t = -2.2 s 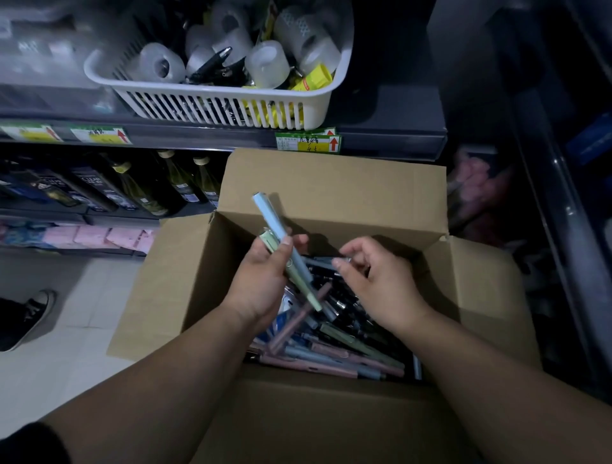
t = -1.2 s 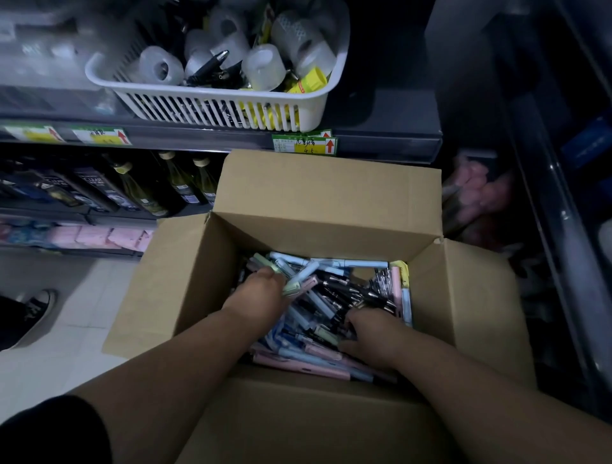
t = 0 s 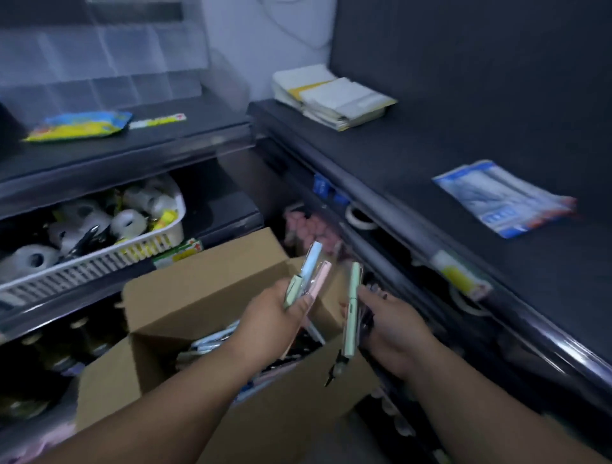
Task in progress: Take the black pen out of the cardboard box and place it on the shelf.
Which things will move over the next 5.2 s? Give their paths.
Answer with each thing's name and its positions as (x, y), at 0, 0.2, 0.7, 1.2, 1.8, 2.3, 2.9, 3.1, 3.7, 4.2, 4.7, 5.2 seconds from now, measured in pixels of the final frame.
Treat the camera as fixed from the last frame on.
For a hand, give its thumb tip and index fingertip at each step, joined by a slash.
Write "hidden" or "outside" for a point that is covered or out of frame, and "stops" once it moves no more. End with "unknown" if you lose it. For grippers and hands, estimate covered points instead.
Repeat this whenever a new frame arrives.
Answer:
blue and green pastel pens: (298, 285) (395, 319) hidden hidden hidden hidden hidden hidden hidden hidden hidden hidden
pink pastel pen: (311, 297) (409, 351) hidden hidden hidden hidden hidden hidden hidden hidden hidden hidden
green pastel pen: (352, 311) (477, 371) hidden hidden hidden hidden hidden hidden hidden hidden hidden hidden
bunch of black pens: (346, 349) (464, 388) hidden hidden hidden hidden hidden hidden hidden hidden hidden hidden
left hand: (308, 291)/(309, 295) (405, 332)/(401, 338) unknown
right hand: (354, 288)/(346, 294) (462, 334)/(442, 341) unknown

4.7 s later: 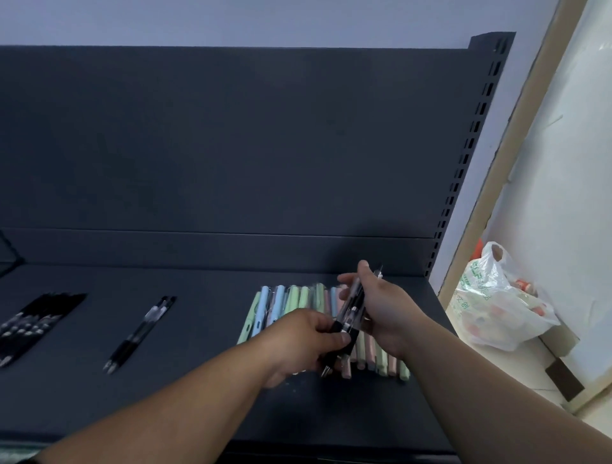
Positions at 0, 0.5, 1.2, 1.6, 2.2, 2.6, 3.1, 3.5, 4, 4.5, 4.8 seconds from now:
bunch of black pens: (350, 320) (210, 301) hidden hidden hidden hidden hidden hidden hidden hidden hidden
clear-barrel black pen: hidden (197, 300) (109, 311) (141, 302) (143, 316) (61, 333) (37, 350) (37, 350) (38, 350) (98, 340) (72, 341)
black pen with silver rings: hidden hidden (107, 301) (118, 308) (110, 330) (110, 330) (115, 332) (90, 328) (21, 338) (60, 328) (54, 325)
left hand: (350, 336)/(352, 344) (202, 319)/(206, 324) (111, 324)/(105, 333) (119, 328)/(114, 335) (107, 338)/(126, 322) (19, 320)/(29, 293) (50, 329)/(66, 311) (53, 333)/(71, 317) (23, 324)/(45, 309) (55, 331)/(80, 307) (55, 328)/(79, 303)
right hand: (360, 260)/(335, 282) (209, 294)/(213, 295) (153, 303)/(172, 308) (163, 286)/(155, 297) (151, 296)/(148, 311) (65, 311)/(74, 320) (129, 314)/(145, 312) (106, 319)/(113, 329) (59, 326)/(61, 330) (113, 316)/(127, 309) (42, 377)/(87, 331)

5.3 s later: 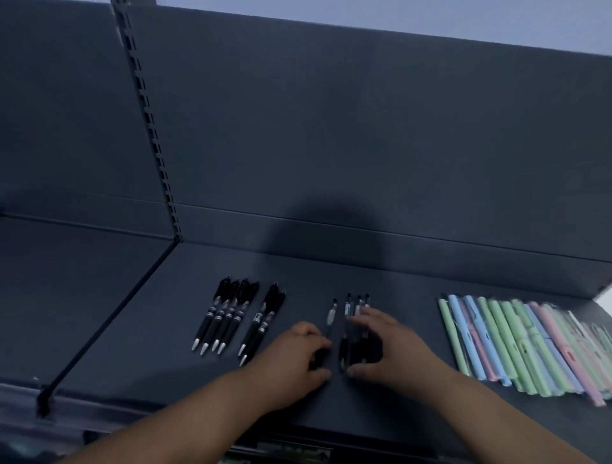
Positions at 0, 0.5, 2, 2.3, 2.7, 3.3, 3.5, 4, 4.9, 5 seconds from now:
clear-barrel black pen: (327, 330) (340, 330) stops
left hand: (333, 369)/(336, 336) (300, 335)/(296, 324) unknown
right hand: (345, 371)/(345, 312) (340, 361)/(337, 317) outside outside outside outside outside outside outside outside

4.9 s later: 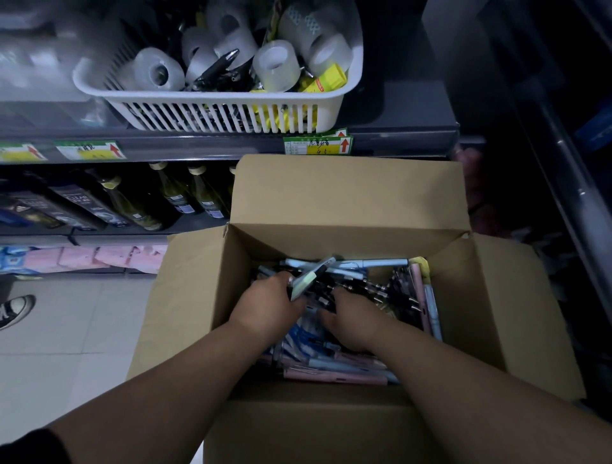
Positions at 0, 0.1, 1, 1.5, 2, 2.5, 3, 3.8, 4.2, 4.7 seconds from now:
light green pen: (300, 286) (301, 285) (431, 356) hidden hidden hidden hidden hidden hidden hidden
light blue pen: (318, 270) (320, 267) (517, 298) hidden hidden hidden hidden hidden hidden hidden
pair of clear black gel pens: (312, 276) (313, 274) (442, 393) hidden hidden hidden hidden hidden hidden hidden
handful of black click pens: (330, 298) (329, 298) outside hidden hidden hidden hidden hidden hidden hidden
left hand: (305, 294)/(299, 276) (306, 293)/(299, 276) (509, 327)/(481, 339) unknown
right hand: (315, 307)/(330, 298) (316, 305)/(328, 304) outside/(595, 454) unknown

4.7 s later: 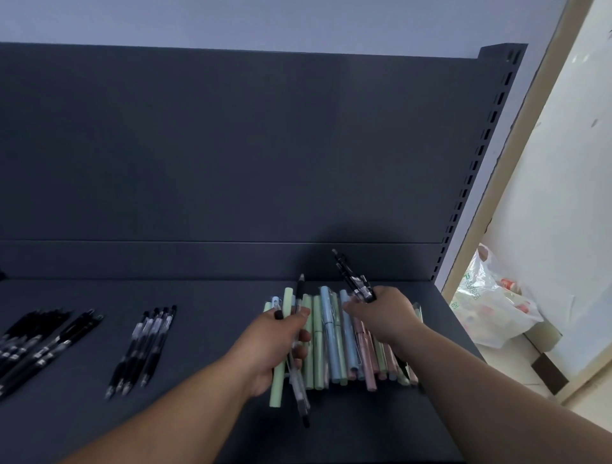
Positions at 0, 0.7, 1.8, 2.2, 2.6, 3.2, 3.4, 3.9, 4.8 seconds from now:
light green pen: (281, 346) (298, 330) (273, 325) (285, 334) (296, 338) (319, 357) (321, 340) (347, 298) hidden
light blue pen: (350, 330) (353, 340) (354, 317) (358, 360) hidden hidden hidden hidden hidden
pair of clear black gel pens: (295, 364) (304, 350) (279, 343) (296, 353) (307, 359) (312, 372) (322, 365) (287, 308) (300, 343)
handful of black click pens: (368, 301) (359, 283) (362, 256) (349, 330) (367, 339) (369, 300) (373, 299) (410, 284) (385, 317)
left hand: (309, 307)/(308, 314) (327, 303)/(329, 302) (299, 304)/(300, 307) (310, 302)/(311, 306) (325, 309)/(323, 314) (346, 316)/(343, 298) (351, 305)/(353, 313) (282, 268)/(292, 270) (315, 297)/(326, 298)
right hand: (344, 302)/(358, 308) (338, 292)/(350, 294) (354, 267)/(364, 279) (349, 331)/(334, 302) (365, 354)/(347, 328) (339, 290)/(346, 305) (345, 291)/(349, 302) (387, 271)/(387, 282) (355, 306)/(381, 328)

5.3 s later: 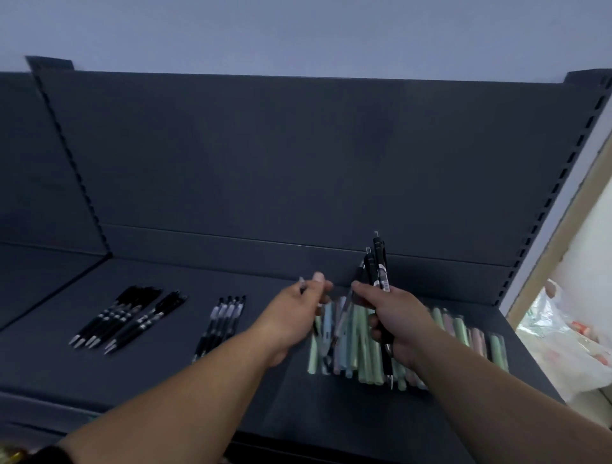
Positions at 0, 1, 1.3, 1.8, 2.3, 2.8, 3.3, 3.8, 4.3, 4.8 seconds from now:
pair of clear black gel pens: (318, 325) (211, 322) (211, 324) (224, 324) (219, 321) (224, 317) (188, 320) stops
handful of black click pens: (382, 301) (262, 292) (253, 323) (271, 318) (277, 320) (269, 320) (257, 302) (270, 310) (262, 305) (213, 303)
black click pen: hidden hidden hidden hidden hidden hidden (248, 315) (199, 307) (219, 302) (160, 293)
left hand: (318, 270)/(336, 283) (223, 339)/(239, 312) (218, 333)/(228, 326) (231, 325)/(226, 294) (232, 370)/(242, 302) (230, 342)/(240, 311) (241, 312)/(244, 322) (199, 313)/(198, 317) (215, 314)/(215, 314) (158, 301)/(155, 305)
right hand: (351, 283)/(358, 292) (253, 298)/(249, 285) (261, 336)/(236, 314) (256, 324)/(257, 323) (258, 318)/(260, 315) (251, 314)/(248, 304) (245, 285)/(237, 278) (257, 298)/(256, 299) (251, 298)/(248, 303) (201, 294)/(198, 297)

